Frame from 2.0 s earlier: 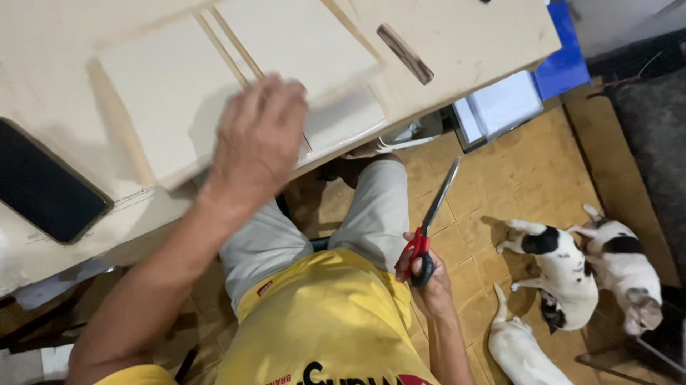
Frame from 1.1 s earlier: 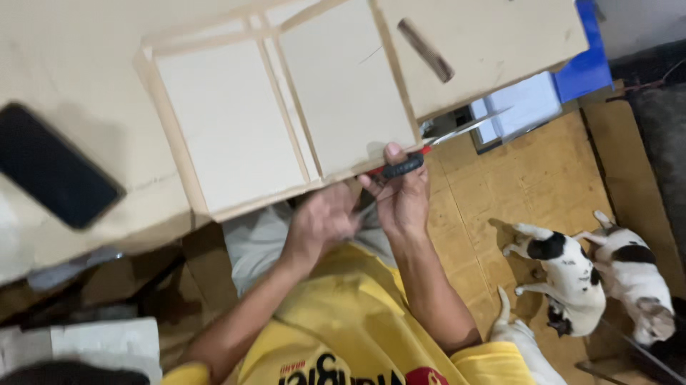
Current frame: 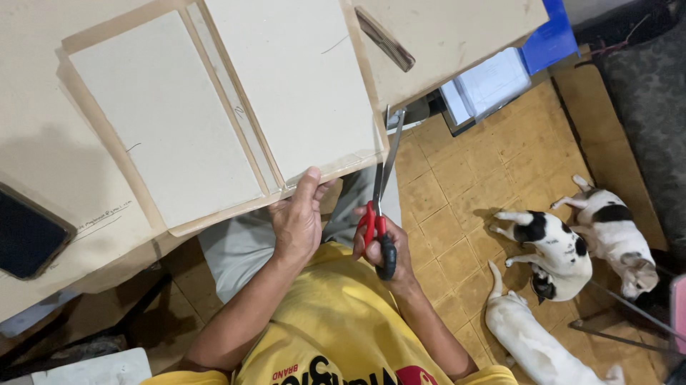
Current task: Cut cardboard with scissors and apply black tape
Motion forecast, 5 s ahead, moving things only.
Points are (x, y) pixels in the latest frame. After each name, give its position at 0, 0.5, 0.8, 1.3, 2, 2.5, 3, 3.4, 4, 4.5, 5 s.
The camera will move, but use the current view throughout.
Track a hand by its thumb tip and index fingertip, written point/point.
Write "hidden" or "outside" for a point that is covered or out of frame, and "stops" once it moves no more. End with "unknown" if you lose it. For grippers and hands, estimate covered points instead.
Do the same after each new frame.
red and black scissors: (377, 205) (380, 206) (381, 203) (381, 202) (381, 199) (429, 26) outside outside outside hidden hidden
cardboard book cover with black backing: (236, 98) (241, 102) (242, 103) (243, 102) (255, 97) (173, 43) (215, 37) (176, 50) (176, 71) (176, 52) (250, 43)
left hand: (319, 176)/(303, 160) (322, 180)/(304, 163) (322, 179)/(305, 162) (324, 179)/(308, 162) (344, 187)/(335, 170) (236, 100)/(244, 105) (280, 95)/(293, 95) (240, 111)/(242, 112) (238, 143)/(244, 144) (247, 117)/(258, 126) (117, 180)/(128, 151)
right hand: (366, 246)/(355, 210) (367, 246)/(355, 211) (368, 243)/(358, 210) (363, 243)/(360, 211) (364, 234)/(352, 211) (440, 65)/(452, 55) (388, 45)/(394, 33) (333, 29)/outside outside outside (375, 56)/(355, 23)

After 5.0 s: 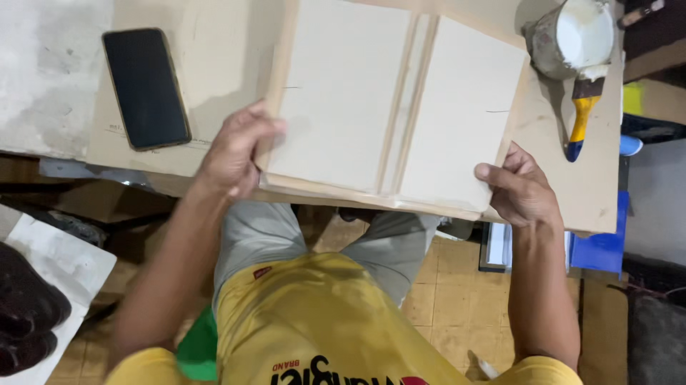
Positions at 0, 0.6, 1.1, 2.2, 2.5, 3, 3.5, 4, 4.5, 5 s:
cardboard book cover with black backing: (405, 105) (390, 72) (384, 52) (358, 62) (358, 61) (354, 55) (357, 54) (360, 63) (365, 67) (358, 60)
flat brown folding stick: hidden hidden hidden (427, 165) (420, 151) (436, 126) (381, 146) (424, 113) (377, 136) (329, 155)
left hand: (254, 125)/(274, 113) (268, 103)/(260, 103) (267, 53)/(258, 13) (404, 129)/(410, 105) (400, 127)/(410, 96) (395, 122)/(409, 99) (363, 102)/(415, 66) (350, 130)/(349, 81) (340, 107)/(353, 65) (288, 138)/(295, 88)
right hand: (478, 168)/(477, 138) (441, 128)/(444, 135) (454, 102)/(470, 109) (441, 171)/(437, 154) (425, 155)/(427, 141) (437, 142)/(437, 133) (406, 155)/(395, 139) (415, 132)/(414, 124) (376, 155)/(370, 133) (345, 158)/(345, 159)

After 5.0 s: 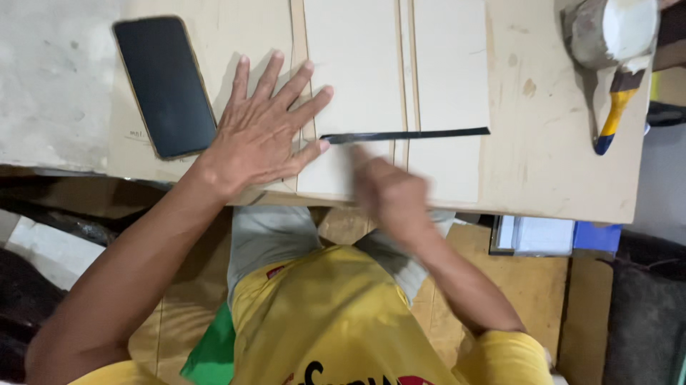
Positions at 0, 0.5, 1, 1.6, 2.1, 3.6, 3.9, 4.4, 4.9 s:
cardboard book cover with black backing: (405, 59) (401, 68) (400, 65) (406, 64) (406, 63) (411, 63) (413, 71) (406, 67) hidden
flat brown folding stick: (356, 154) (329, 132) (322, 142) (407, 137) (424, 133) (463, 141) (388, 146) (486, 141) (546, 158)
left hand: (326, 147)/(330, 89) (311, 146)/(329, 91) (327, 144)/(330, 92) (380, 158)/(393, 151) (376, 153)/(389, 153) (374, 156)/(400, 127) (317, 173)/(320, 161) (366, 151)/(377, 117) unknown
right hand: (378, 160)/(376, 160) (341, 150)/(335, 126) (351, 161)/(339, 132) (404, 157)/(410, 140) (415, 147)/(416, 139) (446, 159)/(449, 147) (372, 168)/(375, 146) (480, 153)/(487, 136) (532, 162)/(543, 160)

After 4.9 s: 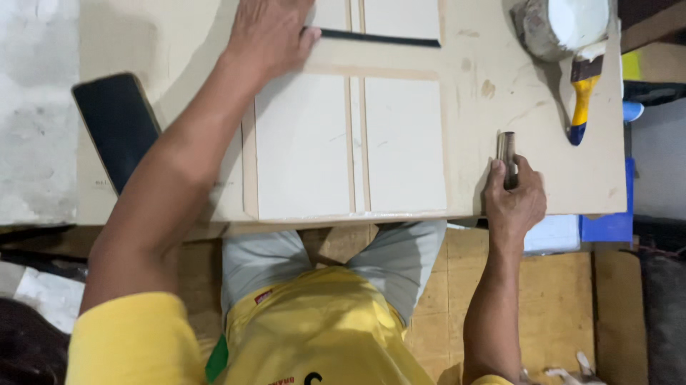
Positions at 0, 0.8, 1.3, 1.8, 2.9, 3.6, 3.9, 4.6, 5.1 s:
cardboard book cover with black backing: (356, 143) (356, 144) (360, 129) (383, 235) (357, 123) (357, 124) (347, 131) (351, 134) (338, 140)
right hand: (500, 163)/(512, 160) (454, 160)/(459, 143) (428, 174)/(446, 173) (461, 201)/(442, 177) (360, 221)/(361, 189) (410, 235)/(407, 208) (394, 233)/(426, 201) (349, 248)/(363, 207) (497, 191)/(511, 177)

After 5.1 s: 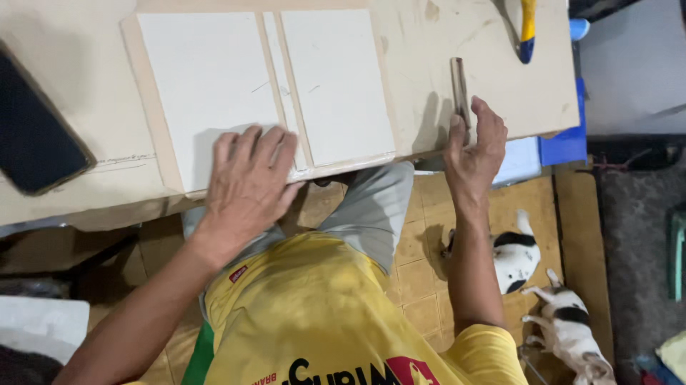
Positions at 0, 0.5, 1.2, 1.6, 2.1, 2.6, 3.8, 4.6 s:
cardboard book cover with black backing: (283, 92) (272, 66) (260, 49) (263, 54) (269, 47) (268, 46) (246, 50) (244, 55)
flat brown folding stick: (460, 94) (460, 84) (446, 101) (367, 103) (368, 102) (311, 121) (234, 156) (205, 146)
left hand: (297, 183)/(294, 140) (320, 155)/(317, 124) (332, 125)/(325, 85) (327, 124)/(326, 88) (319, 104)/(326, 73) (279, 138)/(262, 94) (192, 167)/(194, 119) (201, 174)/(182, 111)
right hand: (454, 120)/(465, 102) (441, 113)/(446, 89) (443, 113)/(443, 102) (374, 119)/(370, 107) (368, 124)/(367, 109) (328, 142)/(329, 137) (267, 166)/(262, 163) (225, 164)/(205, 142)

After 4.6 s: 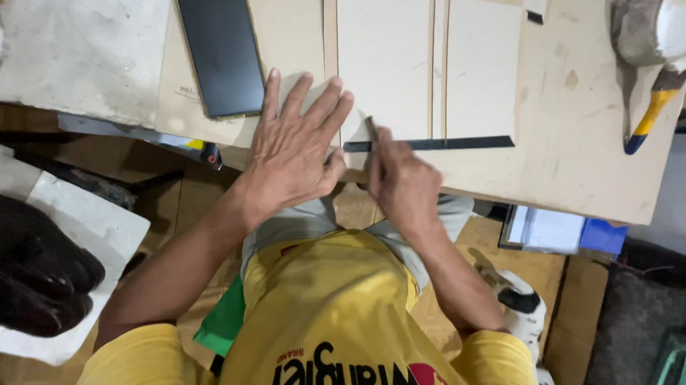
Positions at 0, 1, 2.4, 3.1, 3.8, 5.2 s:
cardboard book cover with black backing: (437, 68) (443, 54) (443, 60) (443, 65) (434, 69) outside
flat brown folding stick: (373, 134) (436, 139) (505, 130) (493, 140) (431, 139) (587, 128)
left hand: (346, 155)/(351, 94) (351, 146)/(351, 93) (434, 165)/(449, 141) (435, 175)/(444, 143) (417, 178)/(420, 147) outside
right hand: (371, 153)/(362, 128) (438, 156)/(437, 139) (495, 146)/(498, 133) (489, 154)/(488, 145) (429, 154)/(432, 131) (586, 146)/(587, 124)

